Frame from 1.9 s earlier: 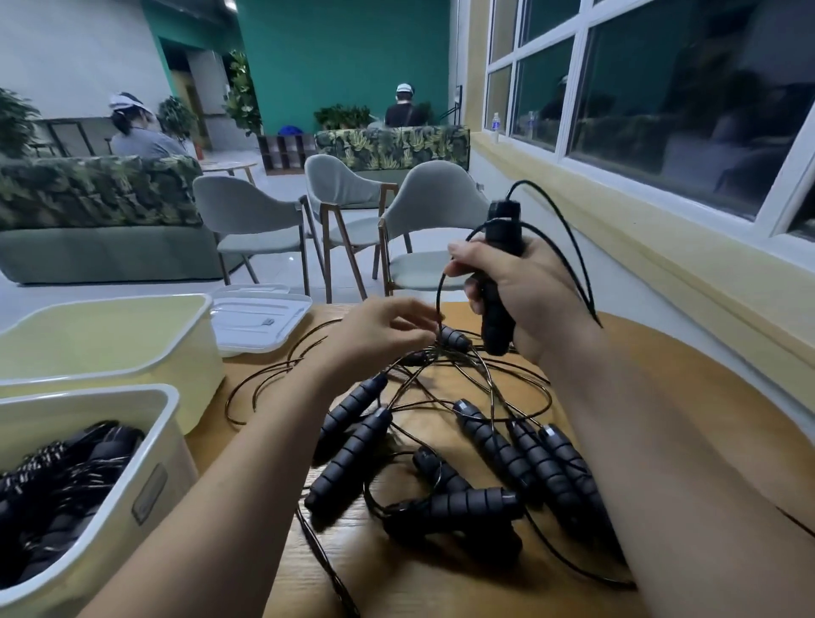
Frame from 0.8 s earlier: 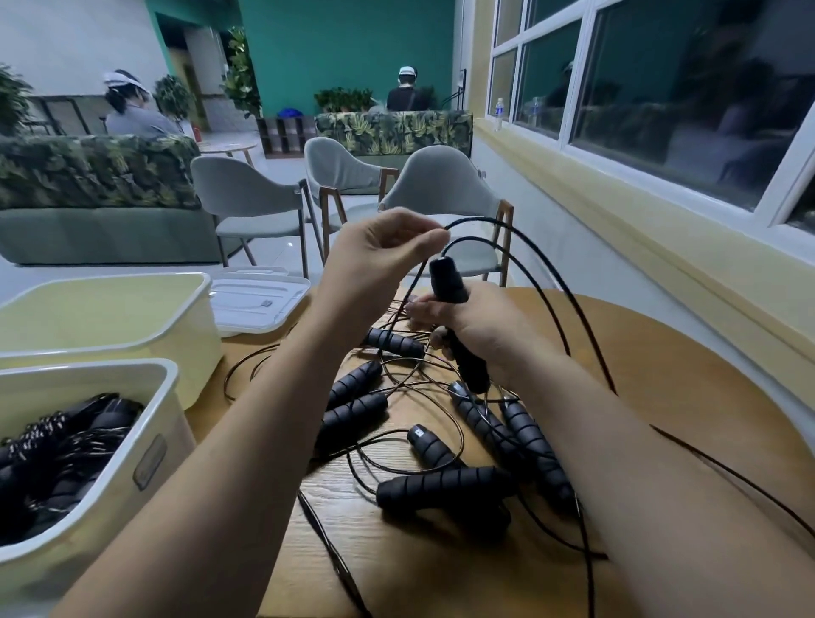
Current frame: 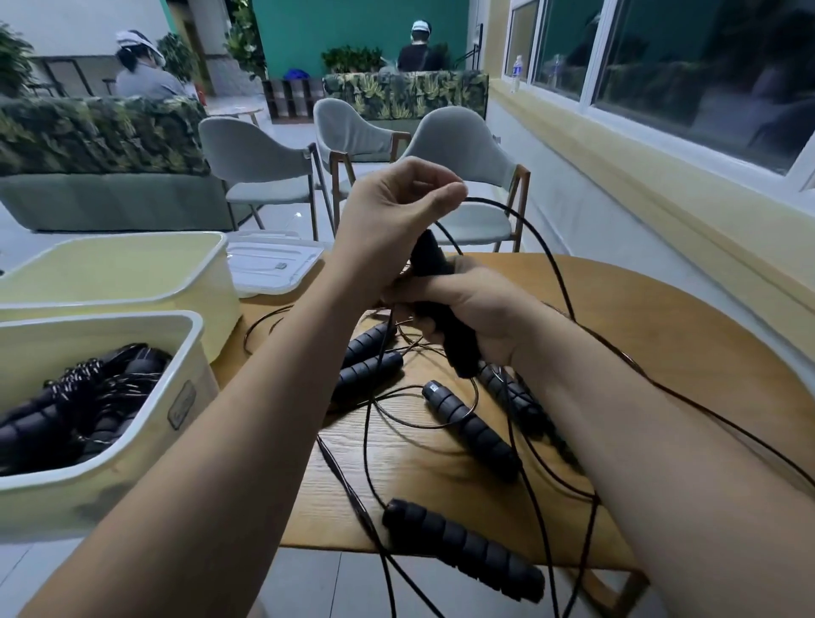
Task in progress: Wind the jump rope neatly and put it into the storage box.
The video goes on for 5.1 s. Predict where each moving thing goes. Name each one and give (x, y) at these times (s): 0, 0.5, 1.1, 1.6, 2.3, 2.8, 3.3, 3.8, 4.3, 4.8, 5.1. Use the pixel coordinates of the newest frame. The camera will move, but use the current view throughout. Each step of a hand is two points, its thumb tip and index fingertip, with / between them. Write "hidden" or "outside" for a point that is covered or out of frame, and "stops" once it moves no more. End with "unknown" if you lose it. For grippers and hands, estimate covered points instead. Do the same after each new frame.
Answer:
black jump rope with foam handles: (443, 303) (518, 242) (562, 277) (469, 410) (468, 412) (501, 385) (503, 350) (459, 396) (494, 352) (622, 265) (603, 307)
left hand: (455, 192)/(450, 193) (449, 317)/(444, 324) (444, 434)/(443, 410) (450, 355)/(439, 345) (472, 335)/(455, 347) (521, 405)/(499, 334) (498, 379)/(486, 320) (424, 390)/(447, 347) (468, 302)/(475, 276) (566, 397)/(567, 424) (561, 358)/(538, 398)
right hand: (395, 299)/(394, 298) (467, 211)/(472, 213) (516, 236)/(522, 239) (463, 363)/(451, 367) (475, 345)/(438, 370) (508, 318)/(461, 346) (534, 306)/(480, 336) (499, 403)/(500, 346) (503, 396)/(472, 368) (603, 264)/(566, 253) (592, 289)/(552, 283)

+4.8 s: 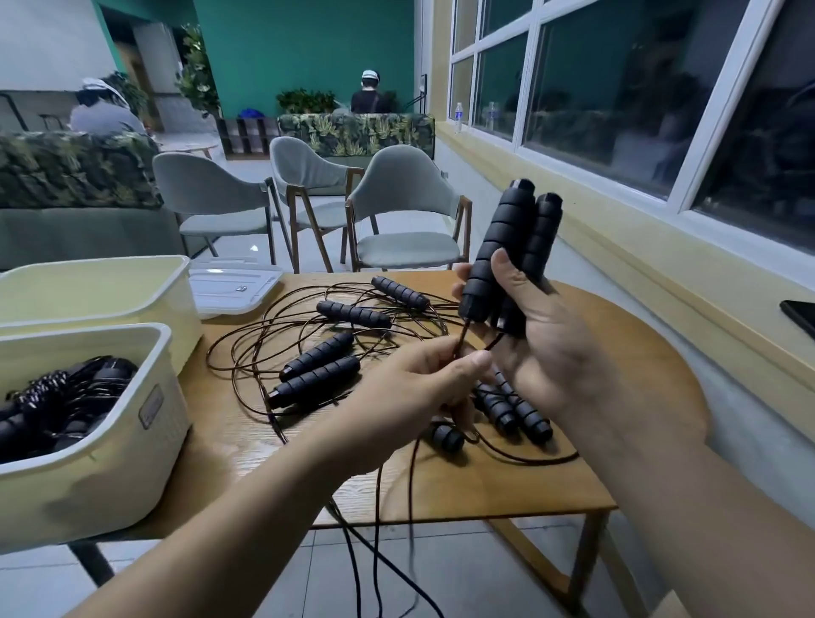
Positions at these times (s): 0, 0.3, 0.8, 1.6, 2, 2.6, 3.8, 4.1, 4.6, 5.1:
black jump rope with foam handles: (512, 259) (502, 290) (477, 321) (406, 400) (411, 398) (434, 398) (460, 382) (459, 379) (463, 370) (476, 351)
left hand: (480, 360)/(484, 383) (472, 328)/(461, 365) (452, 326)/(436, 353) (395, 367)/(402, 371) (394, 347)/(405, 363) (433, 418)/(433, 367) (435, 408)/(430, 356) (426, 394)/(425, 356) (395, 342)/(403, 318) (376, 302)/(392, 340)
right hand: (499, 258)/(478, 255) (494, 278)/(469, 278) (465, 307)/(438, 310) (424, 403)/(430, 338) (385, 490)/(407, 318) (442, 438)/(429, 370) (467, 427)/(464, 382) (466, 420)/(466, 379) (462, 396)/(447, 358) (493, 352)/(469, 383)

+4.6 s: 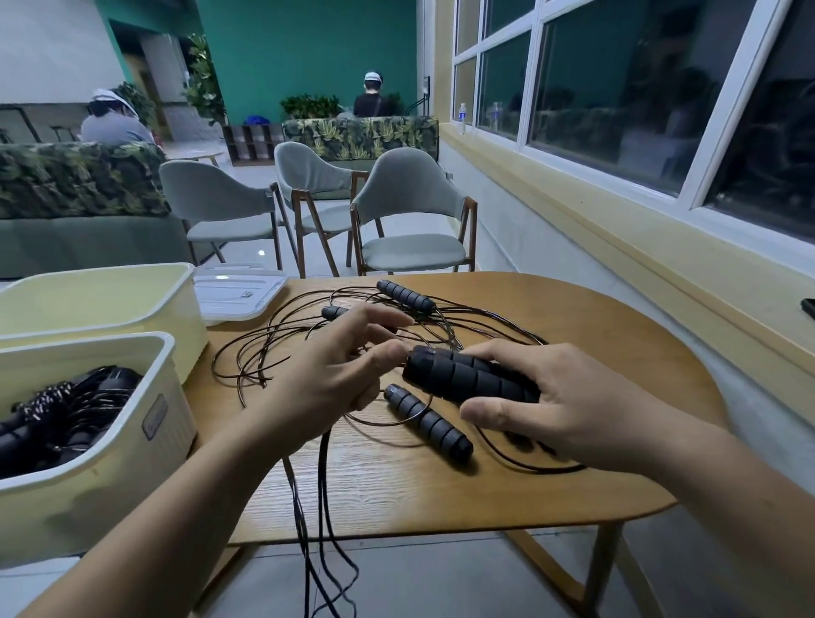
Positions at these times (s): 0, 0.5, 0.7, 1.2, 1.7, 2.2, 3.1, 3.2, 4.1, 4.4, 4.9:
black jump rope with foam handles: (471, 378) (485, 359) (462, 365) (466, 404) (489, 386) (465, 478) (493, 371) (488, 399) (508, 364) (513, 337) (483, 459)
left hand: (400, 349)/(409, 324) (381, 309)/(397, 347) (427, 336)/(431, 374) (473, 447)/(480, 444) (468, 430)/(446, 438) (439, 414)/(418, 417) (472, 425)/(447, 450) (465, 425)/(448, 443) (453, 392)/(449, 442) (483, 429)/(480, 459) (473, 474)/(434, 464)
right hand: (470, 406)/(455, 366) (504, 362)/(478, 392) (474, 375)/(437, 366) (452, 400)/(465, 427) (474, 404)/(491, 406) (468, 509)/(480, 504) (477, 388)/(481, 363) (465, 419)/(473, 400) (554, 396)/(489, 407) (512, 337)/(516, 331) (471, 479)/(478, 447)

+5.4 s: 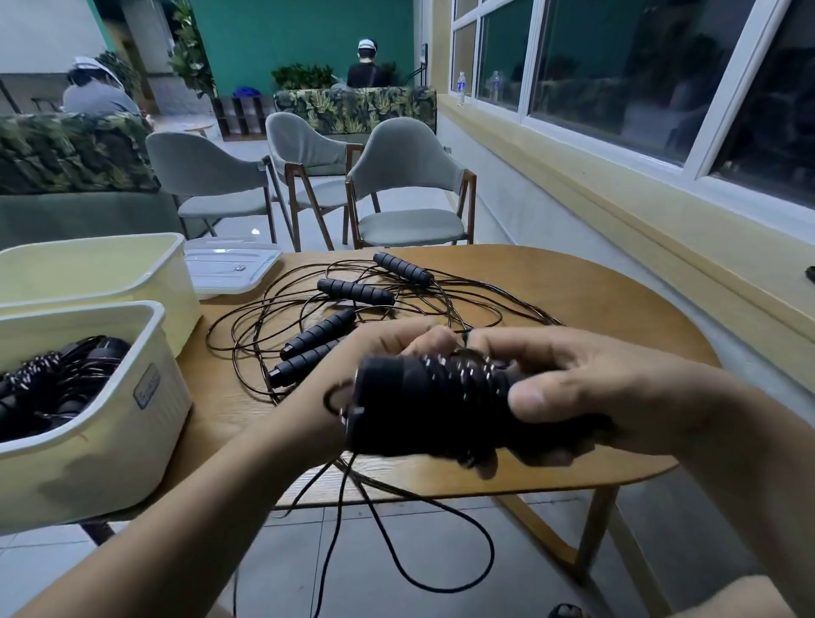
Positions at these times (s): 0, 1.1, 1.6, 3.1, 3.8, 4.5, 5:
black jump rope with foam handles: (469, 408) (477, 409) (479, 389) (484, 373) (481, 306) (459, 435) (451, 402)
left hand: (447, 348)/(438, 379) (451, 407)/(439, 395) (422, 376)/(428, 378) (415, 378)/(417, 391) (461, 397)/(430, 412) (444, 411)/(441, 399) (439, 326)/(444, 338)
right hand: (510, 417)/(478, 399) (463, 401)/(460, 391) (514, 401)/(459, 373) (519, 382)/(461, 360) (485, 319)/(493, 284) (470, 447)/(453, 405) (496, 421)/(467, 392)

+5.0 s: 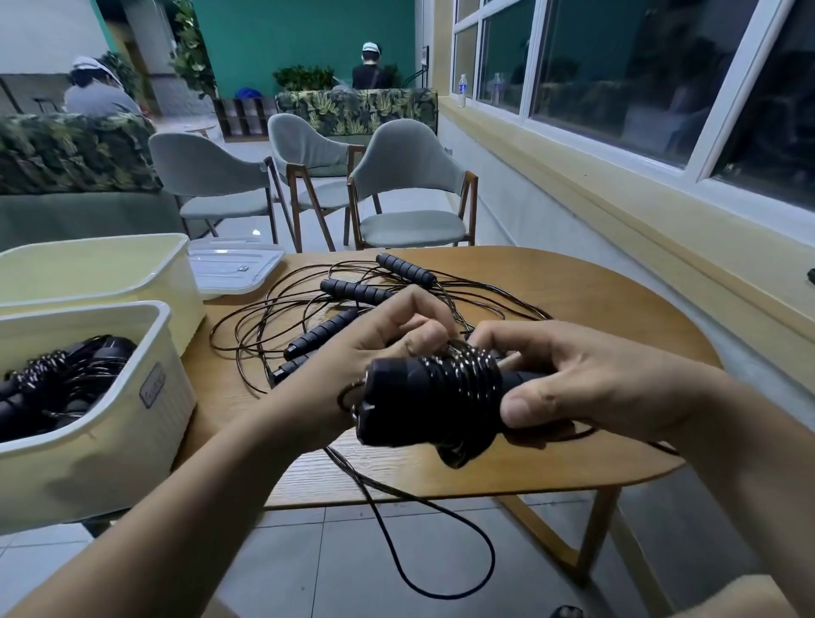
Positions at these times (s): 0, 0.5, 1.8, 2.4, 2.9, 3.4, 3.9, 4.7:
black jump rope with foam handles: (458, 401) (455, 308) (169, 302) outside outside outside outside outside
pale yellow box of wound ropes: (79, 410) (79, 410) (79, 410) (79, 410) (82, 427) (82, 427) (76, 429) (75, 429)
left hand: (446, 327)/(450, 338) (422, 312)/(441, 337) (159, 267)/(202, 274) outside outside outside outside outside
right hand: (503, 421)/(474, 392) (494, 301)/(457, 308) (181, 324)/(221, 290) (61, 366)/(73, 333) (102, 389)/(121, 331) (98, 388)/(107, 380) (89, 396)/(111, 396) (106, 399)/(95, 385)

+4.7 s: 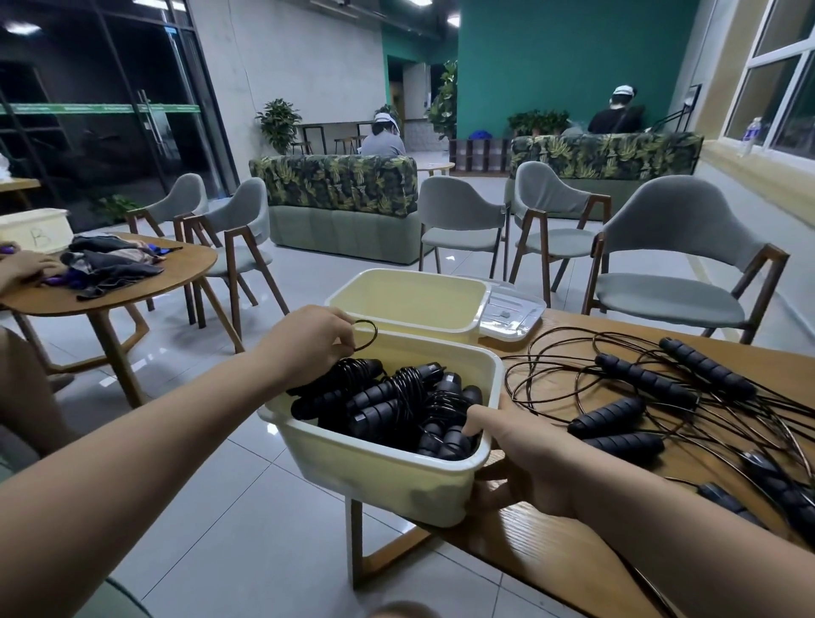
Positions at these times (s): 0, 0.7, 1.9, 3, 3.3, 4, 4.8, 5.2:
black jump rope with foam handles: (334, 386) (332, 388) (331, 398) (420, 217) stops
pale yellow box of wound ropes: (385, 424) (384, 424) (380, 428) (387, 423) (441, 370) (491, 265) (440, 270) (423, 302)
empty pale yellow box: (410, 306) (410, 306) (410, 306) (410, 306) (407, 316) (400, 341) (375, 397) (374, 397)
left hand: (350, 349)/(352, 351) (349, 352)/(362, 348) (351, 357)/(331, 379) (298, 321)/(310, 333) (355, 354)/(341, 355) (404, 340)/(396, 342) (337, 427)/(337, 420) (342, 424)/(340, 418)
right hand: (467, 437)/(455, 418) (466, 436)/(457, 408) (466, 428)/(458, 396) (509, 442)/(484, 431) (570, 393)/(546, 384) (601, 283)/(582, 284) (517, 269)/(515, 267) (483, 319)/(483, 316)

